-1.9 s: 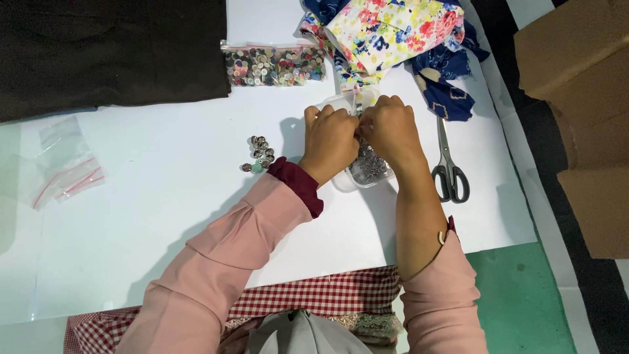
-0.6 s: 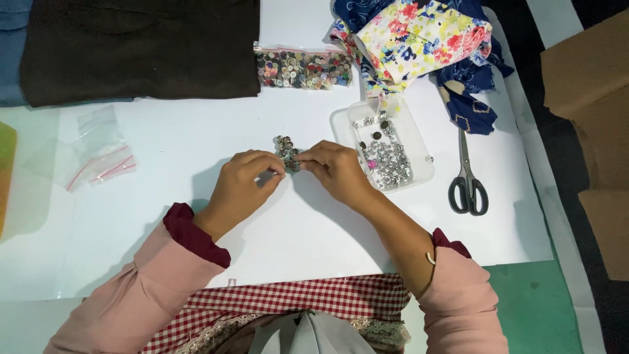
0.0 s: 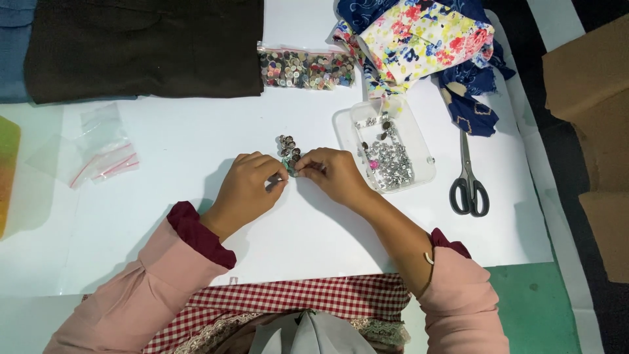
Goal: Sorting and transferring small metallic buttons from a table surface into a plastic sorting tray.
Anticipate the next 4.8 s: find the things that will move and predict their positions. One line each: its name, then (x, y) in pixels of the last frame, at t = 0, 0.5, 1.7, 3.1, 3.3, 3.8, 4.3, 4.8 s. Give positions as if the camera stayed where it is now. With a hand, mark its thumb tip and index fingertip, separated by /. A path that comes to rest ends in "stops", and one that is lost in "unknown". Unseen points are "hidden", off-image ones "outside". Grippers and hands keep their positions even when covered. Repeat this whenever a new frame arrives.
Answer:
round metal button: hidden hidden hidden (373, 140) (358, 144) (297, 164) (293, 171) hidden
round metal button: hidden hidden hidden (412, 98) (416, 94) (322, 148) (302, 168) hidden
left hand: (281, 180)/(284, 178) (295, 179)/(299, 173) (378, 140)/(379, 146) (371, 140)/(375, 131) (355, 150)/(360, 137) (296, 173)/(300, 155) (291, 180)/(298, 158) (311, 169)/(321, 153)
right hand: (302, 172)/(300, 168) (311, 159)/(307, 154) (407, 150)/(399, 148) (417, 102)/(416, 93) (411, 98)/(418, 84) (320, 151)/(318, 139) (308, 169)/(303, 167) (353, 146)/(344, 132)

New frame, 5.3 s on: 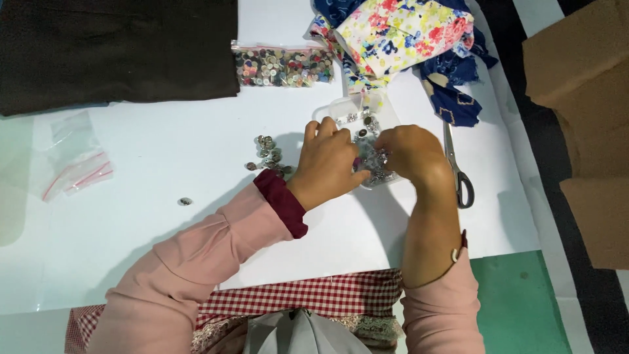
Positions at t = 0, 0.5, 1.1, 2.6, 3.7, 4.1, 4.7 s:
left hand: (362, 174)/(349, 165) (345, 147)/(346, 136) (363, 149)/(368, 146) (351, 149)/(358, 141) (335, 149)/(344, 135) (293, 153)/(296, 140) (252, 185)/(256, 173)
right hand: (392, 167)/(378, 150) (387, 132)/(376, 123) (426, 152)/(421, 145) (381, 176)/(375, 171) (372, 132)/(374, 126) (350, 125)/(346, 115) (277, 173)/(275, 167)

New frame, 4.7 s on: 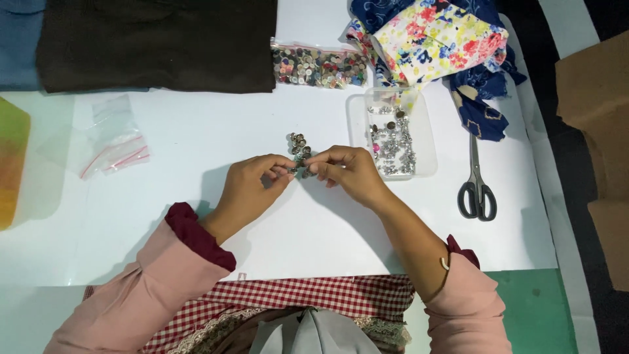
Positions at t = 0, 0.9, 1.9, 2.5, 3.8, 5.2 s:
small clear zip bag: (104, 153) (104, 153) (118, 156) (112, 157) (263, 124) (270, 124)
round metal button: (205, 199) (205, 199) (255, 186) hidden hidden hidden
left hand: (288, 177)/(292, 166) (204, 154)/(203, 143) (90, 180)/(79, 166) (53, 165)/(49, 164) (257, 124)/(252, 126) (273, 133)/(263, 107)
right hand: (311, 168)/(310, 162) (313, 145)/(313, 141) (225, 200)/(222, 200) (147, 158)/(128, 142) (256, 126)/(253, 119) (262, 122)/(263, 117)

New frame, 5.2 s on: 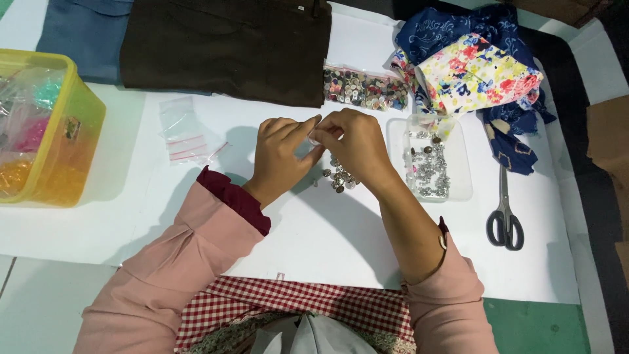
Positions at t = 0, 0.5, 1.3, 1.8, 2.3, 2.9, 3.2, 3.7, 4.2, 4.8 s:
right hand: (316, 133)/(317, 129) (338, 146)/(337, 143) (341, 135)/(333, 129) (335, 130)/(328, 124) (312, 124)/(309, 110) (342, 161)/(334, 155) (337, 165)/(332, 160) (335, 156)/(331, 155) (326, 122)/(321, 115) (324, 124)/(323, 116)

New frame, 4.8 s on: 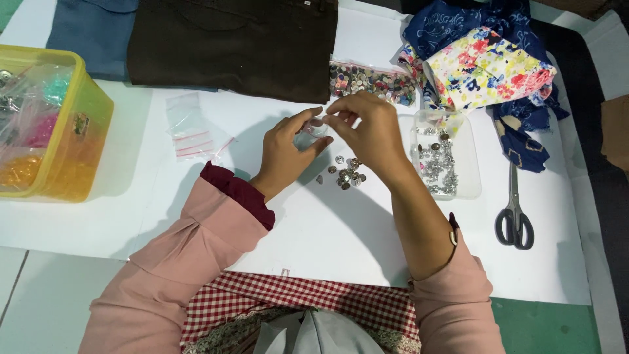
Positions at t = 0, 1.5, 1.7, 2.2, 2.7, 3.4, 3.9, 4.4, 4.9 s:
round metal button: (319, 179) (319, 179) (319, 179) (319, 179) (319, 179) (319, 179) (316, 180) (325, 168) hidden
round metal button: (332, 168) (331, 164) (335, 152) (340, 116) hidden hidden hidden hidden hidden
left hand: (331, 140)/(320, 112) (327, 138)/(319, 109) (327, 138)/(318, 109) (330, 142)/(321, 111) (329, 142)/(318, 116) (328, 138)/(319, 109) (327, 135)/(317, 107) (326, 128)/(314, 99) (339, 149)/(330, 117)
right hand: (329, 119)/(327, 111) (335, 168)/(331, 159) (337, 159)/(336, 154) (336, 120)/(339, 113) (319, 129)/(314, 112) (345, 174)/(337, 173) (324, 185)/(317, 187) (340, 174)/(331, 174) (330, 135)/(327, 128)

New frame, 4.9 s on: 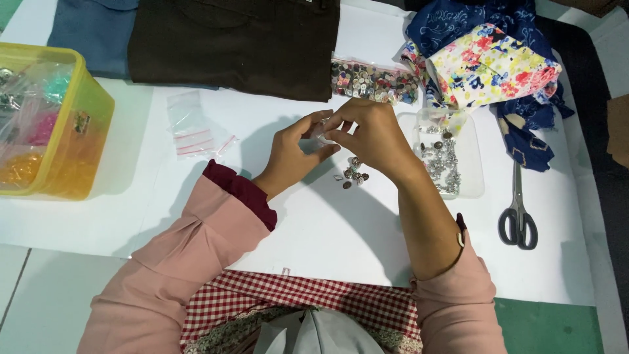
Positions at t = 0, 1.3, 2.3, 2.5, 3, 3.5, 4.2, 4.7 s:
right hand: (329, 134)/(326, 127) (360, 164)/(353, 160) (328, 134)/(325, 131) (332, 134)/(323, 130) (356, 171)/(346, 166) (353, 172)/(342, 169) (330, 136)/(324, 128) (352, 153)/(343, 148)

